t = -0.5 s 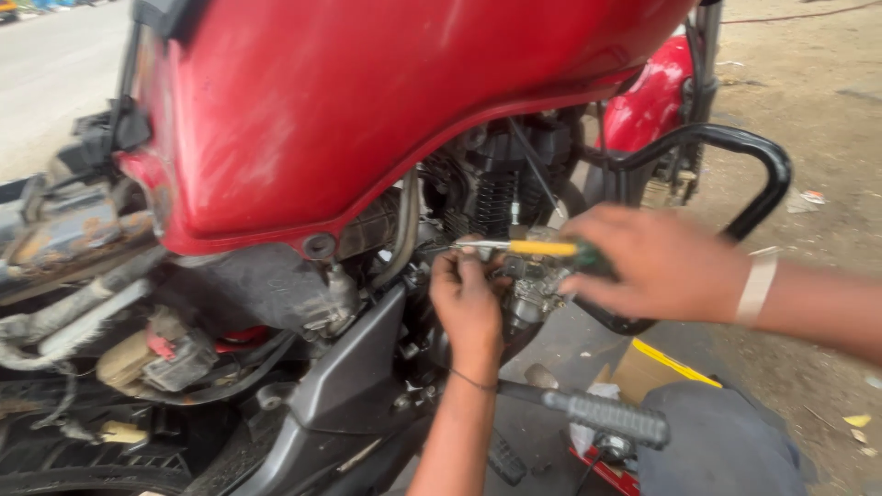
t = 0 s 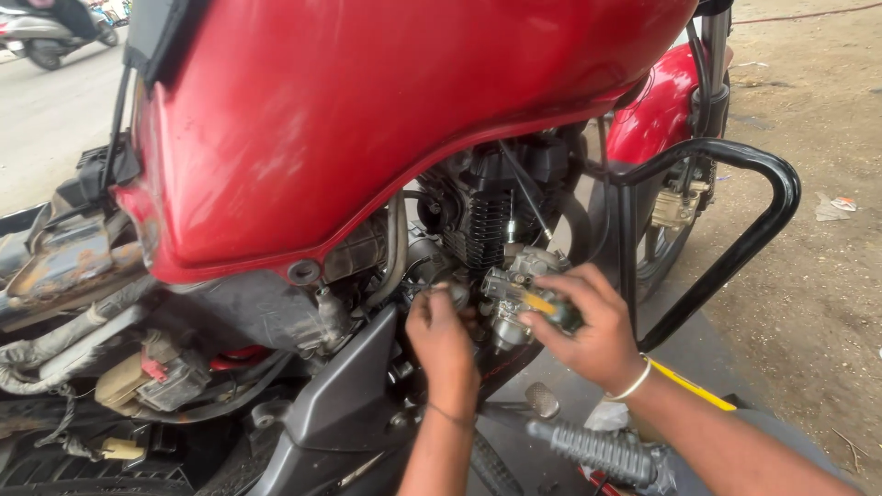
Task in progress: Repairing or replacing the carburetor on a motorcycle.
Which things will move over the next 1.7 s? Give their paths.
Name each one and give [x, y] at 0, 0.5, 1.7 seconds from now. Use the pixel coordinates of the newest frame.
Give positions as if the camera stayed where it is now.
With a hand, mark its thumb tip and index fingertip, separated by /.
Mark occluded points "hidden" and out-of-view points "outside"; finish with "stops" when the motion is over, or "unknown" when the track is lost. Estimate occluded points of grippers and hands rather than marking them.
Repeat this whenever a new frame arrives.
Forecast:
yellow and green screwdriver: [537, 302] [596, 228] [535, 283]
silver metal carburetor: [525, 292] [525, 288] [488, 289]
small white electrical connector: [441, 287] [437, 331] hidden
left hand: [435, 286]/[452, 291] [459, 321]/[419, 322] [467, 299]/[455, 282]
right hand: [522, 319]/[537, 278] [573, 248]/[565, 244] [503, 320]/[506, 274]

